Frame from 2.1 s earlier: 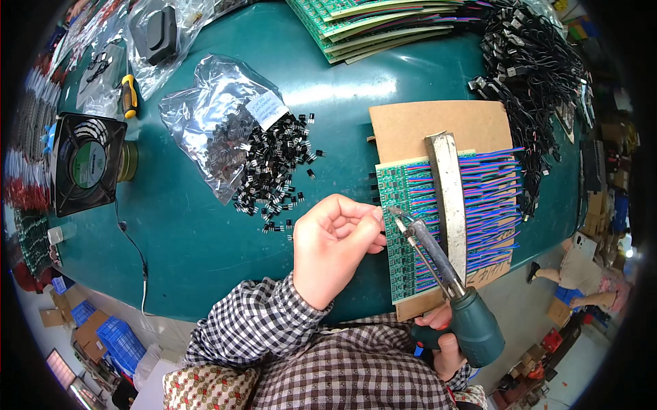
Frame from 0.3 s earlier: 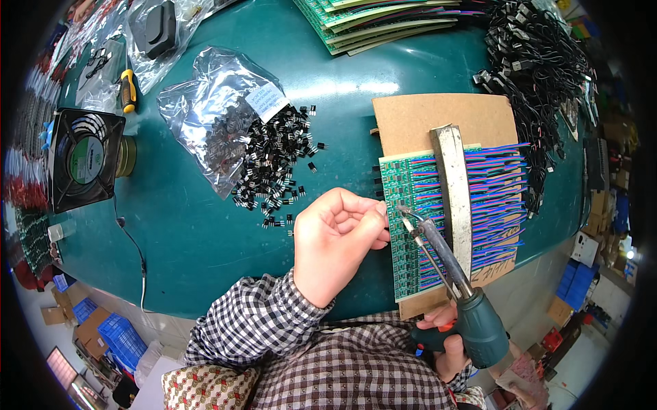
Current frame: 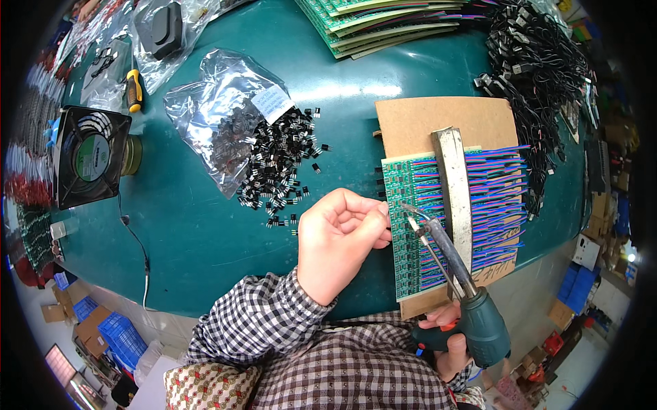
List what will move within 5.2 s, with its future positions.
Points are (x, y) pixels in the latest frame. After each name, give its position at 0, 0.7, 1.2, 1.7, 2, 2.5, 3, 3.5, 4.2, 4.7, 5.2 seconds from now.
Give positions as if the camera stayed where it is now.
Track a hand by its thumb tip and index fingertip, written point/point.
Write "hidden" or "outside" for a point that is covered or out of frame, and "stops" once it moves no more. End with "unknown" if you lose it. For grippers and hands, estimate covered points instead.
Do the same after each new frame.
green soldering gun: (476, 304) (496, 301) (506, 298) (502, 284) (497, 282) (505, 298) (479, 307) (471, 306) (470, 306) (469, 306) (474, 310)
small black three-pin component: (294, 232) (302, 225) (367, 260) (440, 295) (436, 302) (387, 218) stops
left hand: (381, 205)/(378, 210) (295, 232)/(290, 227) (307, 239)/(302, 230) (427, 300)/(429, 287) (419, 309)/(423, 301) (380, 220)/(379, 219) stops
right hand: (461, 339)/(456, 301) (482, 337)/(468, 300) (489, 337)/(477, 294) (438, 308)/(460, 292) (438, 309)/(461, 291) (481, 331)/(479, 293) (461, 339)/(449, 312) (451, 336)/(442, 319) (437, 336)/(445, 314) (446, 336)/(436, 323) (453, 343)/(440, 323)

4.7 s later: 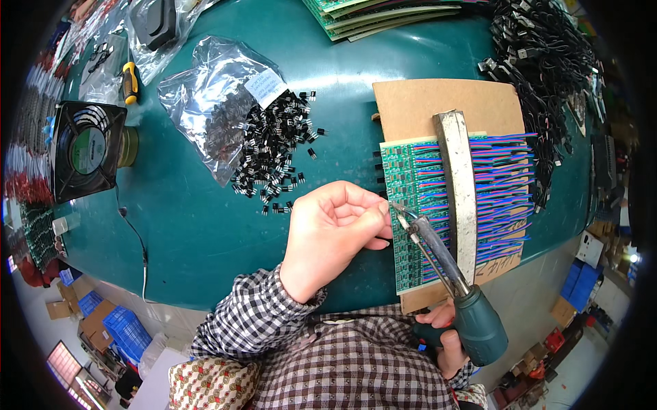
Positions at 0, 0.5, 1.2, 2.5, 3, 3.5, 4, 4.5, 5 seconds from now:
green soldering gun: (471, 302) (477, 306) (478, 303) (474, 304) (476, 303) (497, 296) (491, 305) (506, 290) (499, 292)
small black three-pin component: hidden hidden hidden hidden hidden hidden hidden (433, 294) (437, 311)
left hand: (380, 204)/(381, 205) (380, 205)/(382, 206) (380, 205)/(381, 205) (380, 204)/(381, 205) (380, 204)/(381, 204) (339, 244)/(337, 219) (293, 206)/(285, 209) (412, 296)/(407, 279) (418, 320)/(431, 305)
right hand: (446, 333)/(437, 319) (453, 342)/(441, 319) (456, 337)/(453, 294) (453, 335)/(440, 322) (457, 336)/(447, 302) (481, 332)/(470, 297) (474, 343)/(453, 323) (451, 330)/(468, 281) (435, 314)/(454, 302)

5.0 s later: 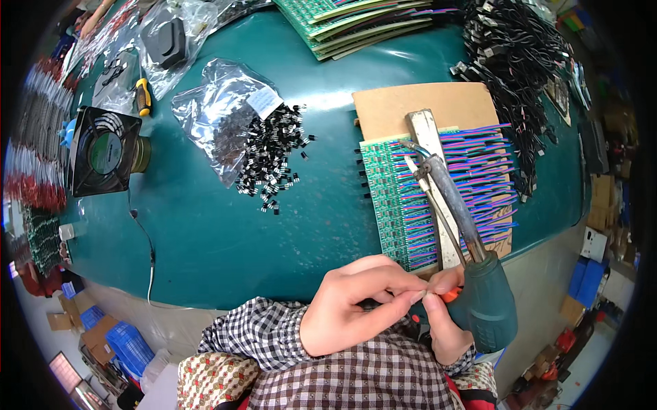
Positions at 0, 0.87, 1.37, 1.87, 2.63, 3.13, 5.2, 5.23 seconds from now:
green soldering gun: (485, 271) (472, 292) (465, 296) (462, 294) (459, 297) (462, 294) (469, 291) (470, 291)
small black three-pin component: (424, 292) (371, 205) (372, 205) (372, 205) (372, 205) hidden (371, 204) (370, 205)
left hand: (406, 301)/(416, 285) (369, 211)/(367, 209) (368, 209)/(367, 209) unknown
right hand: (424, 298)/(441, 283) (455, 323)/(445, 290) (437, 327)/(443, 300) (430, 326)/(436, 305) (439, 325)/(429, 319) (439, 329)/(438, 289) (449, 325)/(440, 291) (449, 325)/(439, 291)

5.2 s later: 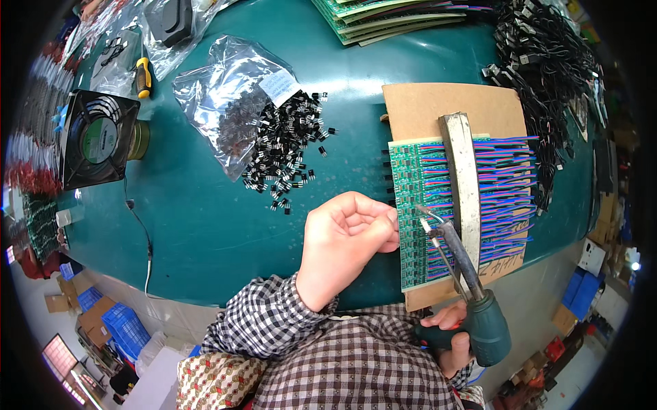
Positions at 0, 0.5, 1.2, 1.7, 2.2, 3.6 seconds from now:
green soldering gun: (483, 305) (500, 293) (505, 303) (505, 284) (497, 284) (473, 317)
small black three-pin component: hidden (312, 174) (390, 252) (438, 300) (430, 309) (399, 224)
left hand: (388, 212)/(389, 213) (312, 186)/(296, 175) (323, 204)/(317, 204) (424, 309)/(428, 297) (416, 319)/(425, 303) (390, 226)/(391, 227)
right hand: (459, 339)/(452, 302) (487, 324)/(470, 298) (490, 337)/(474, 297) (437, 315)/(466, 279) (435, 317)/(458, 290) (446, 348)/(446, 318)

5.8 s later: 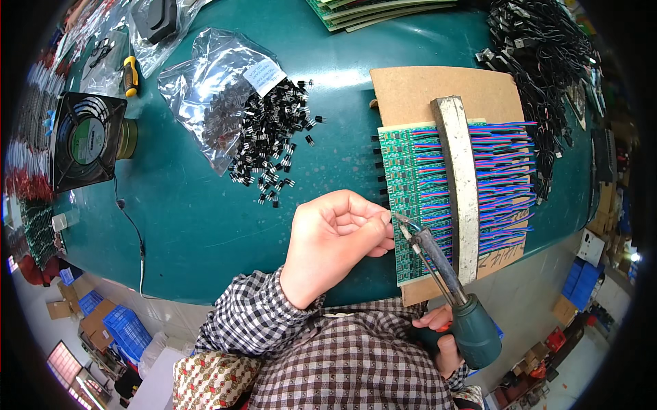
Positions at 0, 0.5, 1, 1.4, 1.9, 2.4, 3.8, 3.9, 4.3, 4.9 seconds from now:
green soldering gun: (468, 310) (472, 314) (474, 312) (477, 308) (494, 295) (496, 297) (498, 278) (509, 289) (494, 306) (469, 318)
small black three-pin component: hidden hidden hidden hidden hidden hidden (422, 301) (391, 245) (391, 223) (393, 225)
right hand: (442, 340)/(438, 309) (448, 345)/(449, 303) (452, 344)/(450, 303) (457, 340)/(453, 299) (473, 331)/(464, 295) (477, 330)/(462, 306) (429, 309)/(453, 285) (475, 328)/(473, 289) (474, 340)/(463, 296) (445, 351)/(437, 324)

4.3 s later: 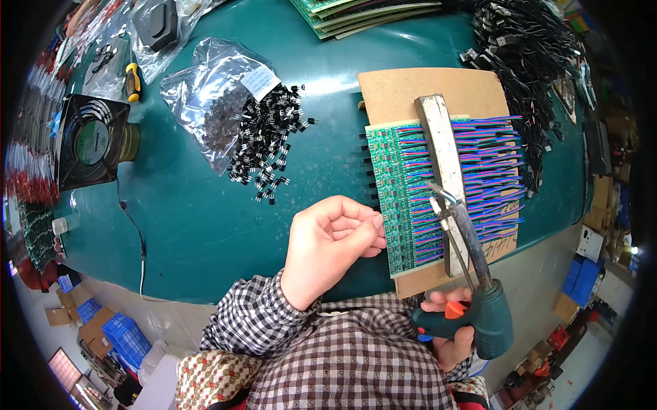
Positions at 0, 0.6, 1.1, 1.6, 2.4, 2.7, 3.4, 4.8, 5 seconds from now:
green soldering gun: (489, 295) (464, 310) (461, 306) (461, 309) (519, 292) (622, 245) (504, 299) (462, 309) (462, 313)
small black three-pin component: (382, 217) (384, 219) (385, 218) (386, 218) (378, 226) (365, 222) (384, 216) (385, 218) hidden
right hand: (470, 329)/(457, 288) (442, 343)/(433, 319) (433, 339)/(433, 317) (440, 339)/(428, 324) (511, 325)/(497, 295) (611, 244)/(615, 228) (491, 332)/(481, 291) (432, 339)/(433, 318) (433, 342)/(436, 318)

